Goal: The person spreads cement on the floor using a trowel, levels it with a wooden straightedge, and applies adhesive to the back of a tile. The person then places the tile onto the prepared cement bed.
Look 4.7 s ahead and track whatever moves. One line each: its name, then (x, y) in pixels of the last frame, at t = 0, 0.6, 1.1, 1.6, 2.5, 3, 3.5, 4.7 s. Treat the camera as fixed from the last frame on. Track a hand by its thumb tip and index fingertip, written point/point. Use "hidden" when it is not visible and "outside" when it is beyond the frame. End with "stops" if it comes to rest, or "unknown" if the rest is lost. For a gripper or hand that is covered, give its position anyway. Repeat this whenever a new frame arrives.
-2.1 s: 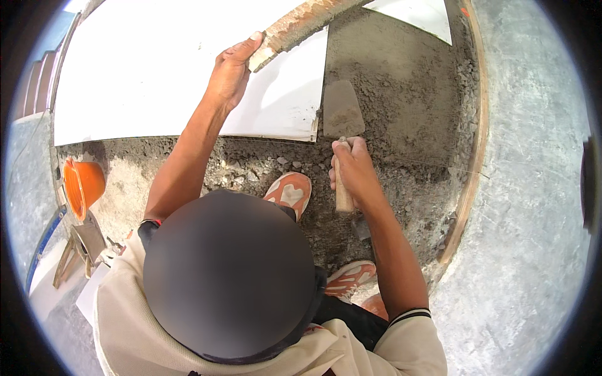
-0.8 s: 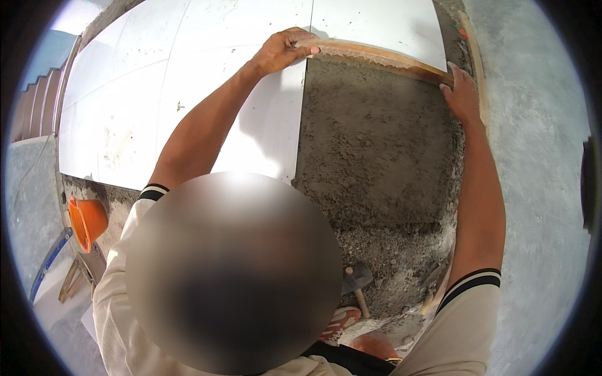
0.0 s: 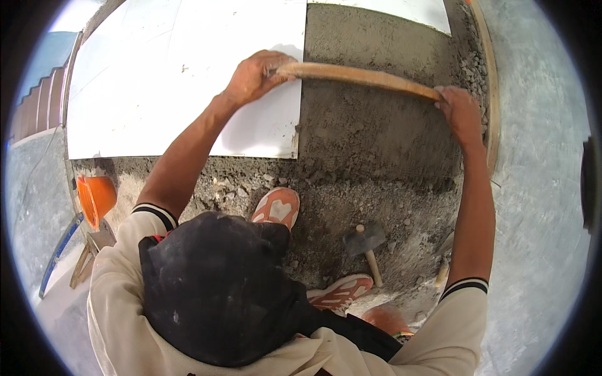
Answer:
wooden straightedge: (362, 78) (375, 114) (366, 54) (340, 37) (441, 61) (377, 46) (372, 41) (452, 74)
left hand: (290, 79)/(292, 63) (292, 97)/(299, 80) (265, 5)/outside (251, 33)/(250, 26) (228, 46)/(226, 38) (220, 44)/(218, 37) (215, 43)/(212, 36) (207, 44)/(206, 35)
right hand: (440, 103)/(439, 87) (437, 155)/(443, 137) (370, 77)/(385, 61) (340, 53)/(354, 35) (435, 72)/(450, 64) (377, 59)/(391, 47) (376, 59)/(391, 47) (442, 76)/(456, 71)

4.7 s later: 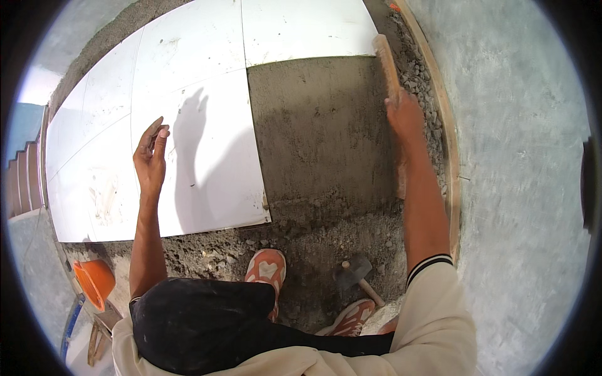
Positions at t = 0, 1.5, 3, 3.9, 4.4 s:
steel trowel with wooden handle: hidden hidden hidden (440, 268) (441, 146)
wooden straightedge: (394, 92) (393, 166) (435, 271) (416, 269) (416, 269)
left hand: (163, 130)/(160, 119) (199, 131)/(197, 113) (302, 221)/(313, 208) (322, 245)/(333, 233) (231, 279)/(236, 253)
right hand: (385, 98)/(397, 87) (384, 181)/(395, 161) (422, 272)/(426, 268) (453, 279)/(456, 280) (444, 158)/(447, 147)

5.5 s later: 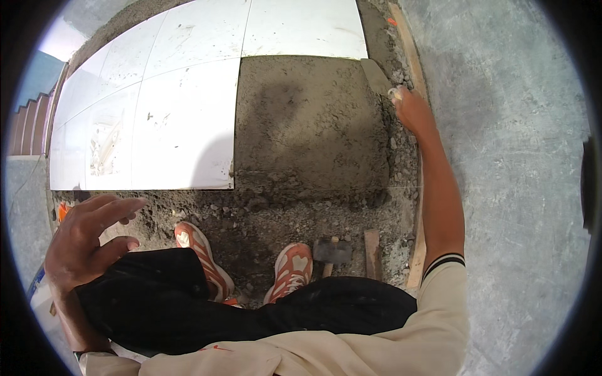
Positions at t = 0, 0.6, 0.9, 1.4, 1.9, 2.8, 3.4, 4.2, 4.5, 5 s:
steel trowel with wooden handle: (384, 86) (387, 154) (333, 190) (321, 185) (372, 129) (367, 101) (307, 166) (335, 102) (334, 111) (300, 150)
left hand: (134, 249)/(134, 201) (125, 258)/(123, 205) (126, 272)/(123, 213) (123, 274)/(117, 220) (122, 268)/(120, 216) (123, 264)/(122, 213) (120, 279)/(116, 225) (114, 286)/(108, 234) (115, 281)/(111, 231) (118, 283)/(115, 229)
right hand: (398, 102)/(402, 92) (398, 179)/(407, 170) (344, 214)/(353, 199) (337, 206)/(343, 194) (378, 153)/(386, 144) (371, 116)/(373, 114) (327, 187)/(329, 174) (341, 126)/(349, 116) (343, 125)/(350, 119) (320, 168)/(324, 157)

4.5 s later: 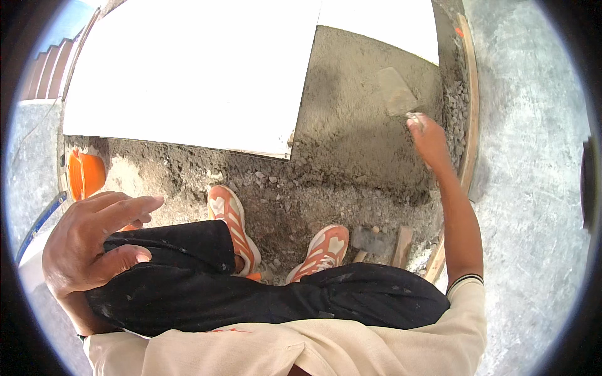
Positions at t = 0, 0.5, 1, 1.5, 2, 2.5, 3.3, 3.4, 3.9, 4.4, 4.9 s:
steel trowel with wooden handle: (403, 104) (365, 134) (340, 148) (361, 188) (314, 170) (316, 178) (364, 198) (373, 201) (397, 202) (318, 184) (321, 173)
left hand: (153, 262)/(152, 196) (158, 266)/(158, 194) (157, 283)/(153, 207) (161, 281)/(167, 202) (159, 267)/(177, 196) (158, 268)/(176, 203) (159, 263)/(177, 205) (161, 262)/(179, 204) (157, 262)/(172, 197) (157, 268)/(176, 206) (157, 269)/(174, 207)
right hand: (410, 121)/(415, 116) (382, 157)/(386, 146) (363, 173)/(366, 156) (358, 210)/(356, 206) (301, 193)/(305, 191) (306, 205)/(314, 199) (334, 212)/(339, 209) (359, 216)/(360, 215) (390, 215)/(383, 213) (316, 206)/(316, 206) (312, 192)/(315, 193)

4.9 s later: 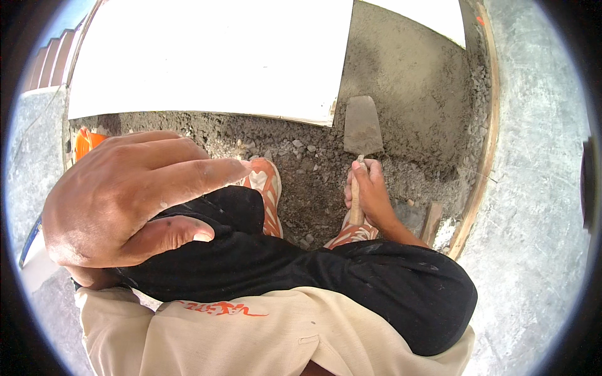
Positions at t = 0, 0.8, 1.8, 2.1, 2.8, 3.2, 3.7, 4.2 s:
steel trowel with wooden handle: (362, 143) (379, 152) (388, 156) (453, 176) (418, 180) (434, 166) (395, 165) (459, 143)
left hand: (207, 247)/(236, 162) (200, 253)/(230, 167) (222, 247)/(251, 156) (232, 239)/(255, 150) (253, 222)/(293, 146) (246, 224)/(284, 143) (244, 227)/(282, 145) (227, 239)/(262, 152)
right hand: (355, 161)/(355, 164) (363, 172)/(364, 174) (383, 177)/(382, 178) (450, 187)/(444, 188) (421, 200)/(409, 199) (435, 185)/(428, 184) (399, 186)/(390, 186) (443, 168)/(454, 162)

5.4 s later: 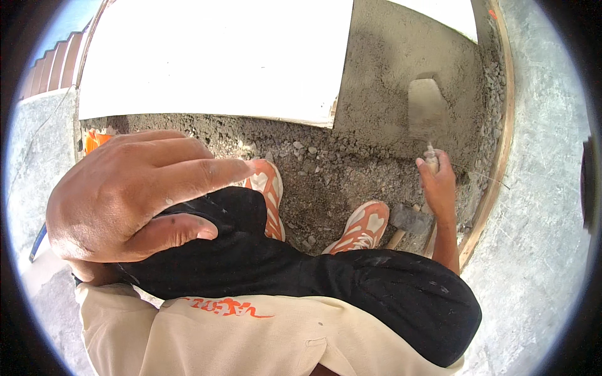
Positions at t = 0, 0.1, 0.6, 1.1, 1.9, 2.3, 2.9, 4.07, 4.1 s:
steel trowel with wooden handle: (428, 125) (415, 120) (389, 42) (370, 50) (422, 40) (405, 17) (463, 47) (479, 80) (477, 76)
left hand: (207, 246)/(243, 162) (209, 247)/(247, 165) (201, 248)/(242, 176) (183, 253)/(223, 181) (189, 241)/(219, 171) (191, 233)/(223, 165) (213, 220)/(243, 151) (248, 229)/(283, 154) (248, 231)/(283, 156)
right hand: (420, 161)/(429, 154) (413, 155)/(420, 149) (388, 53)/(386, 61) (366, 60)/(368, 68) (448, 57)/(452, 46) (429, 17)/(430, 12) (485, 52)/(485, 50) (484, 89)/(483, 98) (481, 85)/(481, 96)

